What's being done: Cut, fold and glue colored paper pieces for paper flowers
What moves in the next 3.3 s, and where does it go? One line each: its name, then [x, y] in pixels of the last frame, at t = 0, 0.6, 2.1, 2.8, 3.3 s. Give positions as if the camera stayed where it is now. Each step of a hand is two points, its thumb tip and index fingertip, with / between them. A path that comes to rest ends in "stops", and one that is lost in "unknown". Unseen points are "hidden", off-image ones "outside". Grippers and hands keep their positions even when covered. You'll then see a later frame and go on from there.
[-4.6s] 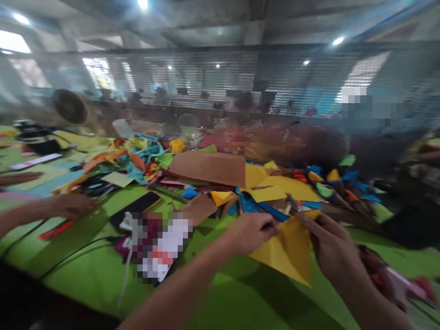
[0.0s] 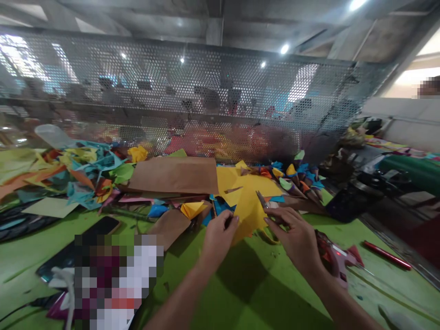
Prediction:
yellow paper piece: [249, 214] [260, 212] [264, 233] [269, 222] [265, 221]
left hand: [237, 217]/[233, 227] [241, 220]/[241, 227] [243, 223]/[247, 221] [251, 233]/[253, 213] [248, 230]/[252, 218]
right hand: [268, 218]/[265, 214] [263, 220]/[258, 218] [251, 232]/[251, 227] [253, 224]/[254, 226] [251, 229]/[248, 224]

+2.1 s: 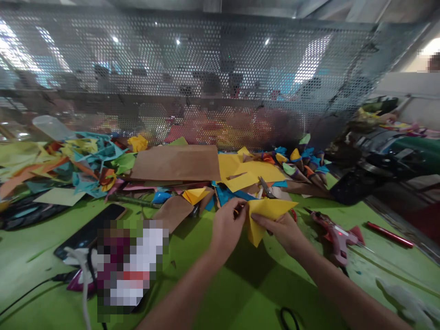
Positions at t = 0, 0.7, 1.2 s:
yellow paper piece: [266, 215] [271, 205] [267, 204]
left hand: [245, 206]/[249, 205] [253, 216]/[255, 197] [250, 214]/[255, 202]

